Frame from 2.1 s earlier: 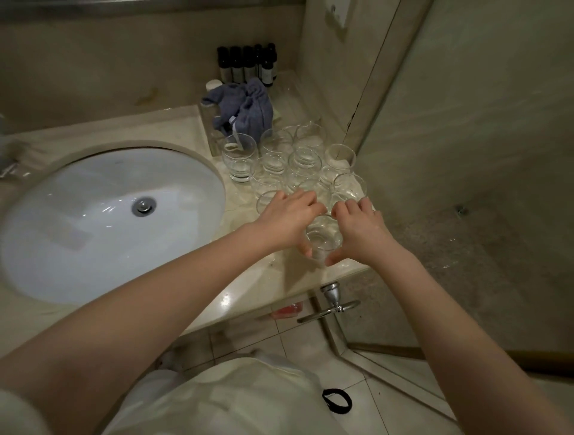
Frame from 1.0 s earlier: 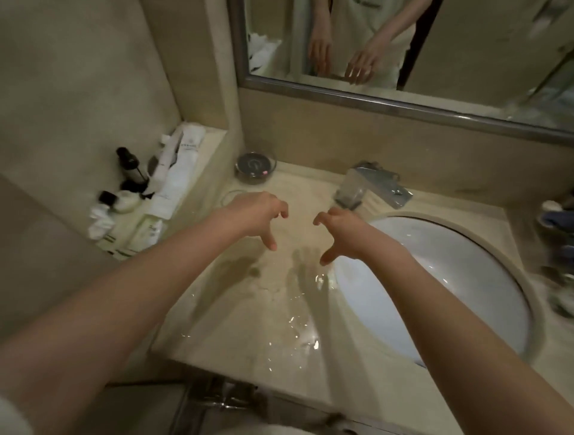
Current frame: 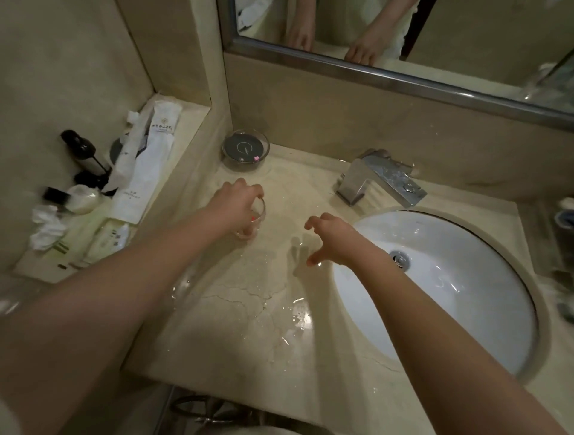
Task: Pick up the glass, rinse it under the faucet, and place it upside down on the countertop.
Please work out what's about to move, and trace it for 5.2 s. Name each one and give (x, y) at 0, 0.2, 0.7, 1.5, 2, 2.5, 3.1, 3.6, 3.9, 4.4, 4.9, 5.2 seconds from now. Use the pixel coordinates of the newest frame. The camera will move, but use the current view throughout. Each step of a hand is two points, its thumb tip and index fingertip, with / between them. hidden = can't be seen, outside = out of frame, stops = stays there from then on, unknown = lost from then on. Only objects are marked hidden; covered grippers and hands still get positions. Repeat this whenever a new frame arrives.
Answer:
clear drinking glass: (250, 216) (297, 232) (373, 240) (401, 235) (408, 227) (409, 234) (414, 233) (401, 233) (400, 230) stops
left hand: (252, 224)/(259, 196) (299, 239)/(305, 209) (379, 254)/(369, 219) (404, 247)/(391, 217) (416, 228)/(386, 209) (407, 226)/(411, 230) (419, 228)/(423, 231) (406, 231)/(402, 232) (410, 225)/(409, 230) (401, 237)/(398, 239) (411, 249)/(395, 252) (415, 226)/(404, 229)
right hand: (307, 264)/(305, 225) (346, 277)/(345, 240) (420, 196)/(419, 180) (403, 164)/(392, 158) (415, 210)/(398, 229) (407, 242)/(404, 223) (424, 218)/(396, 236) (414, 227)/(384, 230) (409, 227)/(390, 224) (409, 223)/(383, 225) (392, 232)/(382, 238) (407, 226)/(401, 222)

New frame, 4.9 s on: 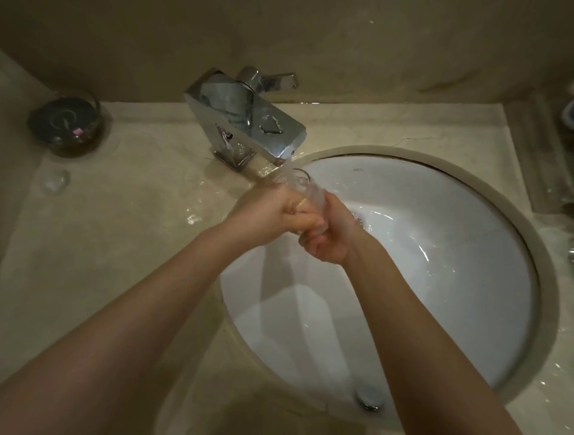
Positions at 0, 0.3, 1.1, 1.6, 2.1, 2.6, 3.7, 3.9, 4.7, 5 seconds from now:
clear drinking glass: (303, 196) (303, 193) (294, 202) (297, 198) (293, 193) (291, 199) (289, 206) (288, 212) (278, 215) (282, 220)
left hand: (320, 222)/(304, 230) (326, 183)/(319, 188) (301, 180)/(284, 168) (291, 182)/(286, 174) (282, 179)/(293, 173) (278, 180)/(288, 176) (300, 191)/(294, 183) (307, 203)/(286, 184) (290, 205)/(273, 183) (290, 208)/(272, 186)
right hand: (313, 195)/(294, 208) (325, 182)/(314, 179) (296, 186)/(296, 195) (296, 180)/(295, 185) (305, 176)/(279, 182) (287, 177)/(281, 184) (306, 172)/(293, 183) (302, 179)/(297, 183) (270, 88)/(294, 68) (265, 97)/(293, 76)

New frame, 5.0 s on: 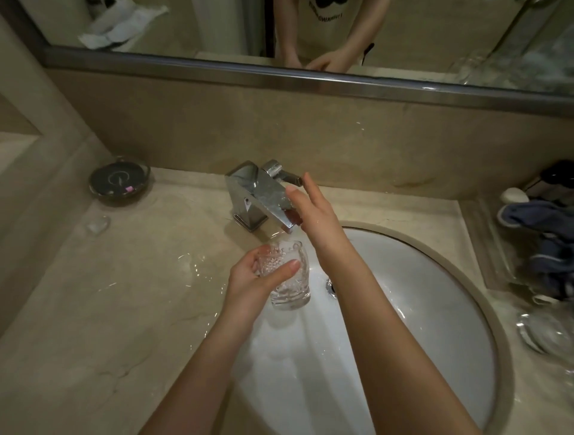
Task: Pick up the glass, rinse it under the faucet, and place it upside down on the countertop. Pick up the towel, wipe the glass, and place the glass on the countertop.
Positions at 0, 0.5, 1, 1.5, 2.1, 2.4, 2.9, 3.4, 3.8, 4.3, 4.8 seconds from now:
clear drinking glass: (286, 275) (294, 330) (286, 372) (295, 382) outside outside outside outside (558, 377) (534, 394) outside
blue-grey towel: (544, 240) (544, 240) (544, 240) (544, 240) (544, 240) (544, 240) (544, 240) (550, 244) (556, 239) outside (513, 367)
left hand: (293, 266)/(280, 247) (303, 281)/(301, 314) (302, 325)/(298, 355) (318, 360)/(303, 350) outside/(473, 391) outside outside/(565, 313) outside/(529, 298) outside/(506, 307) outside/(479, 311) outside/(414, 362)
right hand: (285, 186)/(304, 171) (298, 279)/(302, 311) (297, 326)/(294, 366) (321, 349)/(309, 354) outside/(507, 433) outside outside outside/(525, 254) outside/(568, 233) outside outside

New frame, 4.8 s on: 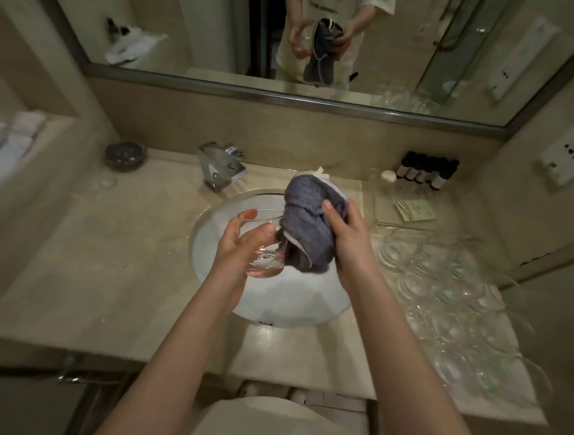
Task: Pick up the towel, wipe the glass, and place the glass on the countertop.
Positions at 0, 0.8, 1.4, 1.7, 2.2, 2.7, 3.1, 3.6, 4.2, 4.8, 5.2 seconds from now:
clear drinking glass: (264, 245) (245, 248) (262, 230) (262, 239) (275, 242) (262, 225) (250, 235) (238, 247) (266, 229) (279, 233) (279, 215)
blue-grey towel: (311, 222) (276, 260) (317, 233) (311, 240) (317, 237) (310, 222) (320, 217) (301, 233) (297, 245) (309, 233) (311, 227)
left hand: (275, 229)/(262, 213) (251, 227)/(253, 214) (269, 218)/(271, 193) (273, 235)/(280, 196) (284, 240)/(297, 198) (265, 218)/(285, 186) (242, 227)/(273, 195) (237, 237)/(256, 213) (278, 231)/(279, 192) (287, 219)/(286, 188) (273, 191)/(281, 175)
right hand: (321, 202)/(323, 191) (276, 241)/(287, 199) (330, 194)/(343, 181) (315, 189)/(318, 176) (312, 188)/(340, 183) (343, 240)/(325, 229) (410, 208)/(358, 198) (362, 154)/(370, 159) (311, 167)/(311, 170) (326, 187)/(341, 175) (339, 193)/(353, 165)

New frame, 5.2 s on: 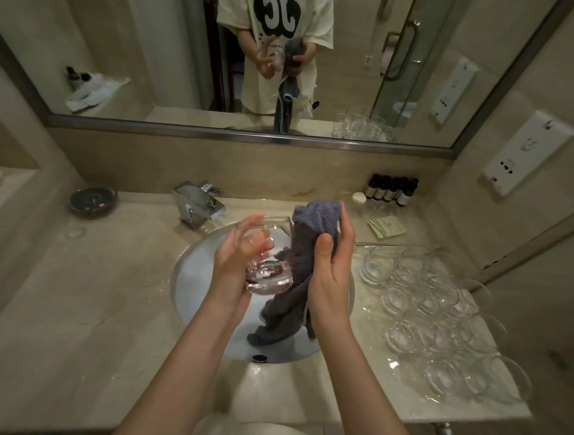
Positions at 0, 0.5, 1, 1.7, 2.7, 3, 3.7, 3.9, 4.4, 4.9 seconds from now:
clear drinking glass: (268, 257) (292, 261) (285, 256) (274, 258) (253, 267) (266, 270) (268, 272) (267, 275) (254, 274) (245, 267)
blue-grey towel: (300, 265) (302, 263) (306, 262) (300, 268) (285, 301) (282, 316) (275, 322) (282, 350) (269, 338) (253, 330)
left hand: (262, 236)/(265, 217) (299, 245)/(298, 224) (284, 232)/(289, 224) (285, 246)/(284, 235) (258, 230)/(258, 238) (281, 241)/(258, 253) (272, 240)/(264, 252) (269, 252)/(267, 251) (265, 248)/(261, 251) (258, 238)/(254, 244)
right hand: (323, 232)/(332, 204) (330, 216)/(322, 200) (338, 220)/(347, 202) (329, 224)/(336, 208) (260, 313)/(258, 246) (250, 313)/(246, 263) (244, 316)/(249, 257) (265, 302)/(251, 274) (244, 286)/(237, 272) (249, 263)/(237, 254)

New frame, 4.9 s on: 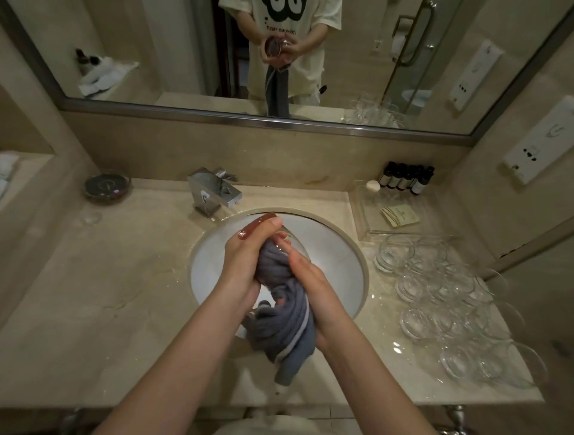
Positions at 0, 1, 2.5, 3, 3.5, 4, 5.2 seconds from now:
clear drinking glass: (274, 251) (239, 280) (88, 248) (80, 228) (80, 226) (80, 221) hidden
blue-grey towel: (283, 312) (271, 326) (177, 281) (158, 276) (149, 281) (160, 279) (400, 359)
left hand: (286, 223)/(282, 229) (238, 234)/(251, 262) (104, 250)/(111, 224) (106, 229)/(83, 208) (102, 229)/(80, 208) (114, 226)/(99, 200) (413, 334)/(405, 304)
right hand: (280, 246)/(264, 239) (247, 285)/(233, 274) (161, 243)/(177, 237) (160, 245)/(164, 239) (149, 250)/(153, 243) (157, 257)/(175, 239) (451, 331)/(431, 324)

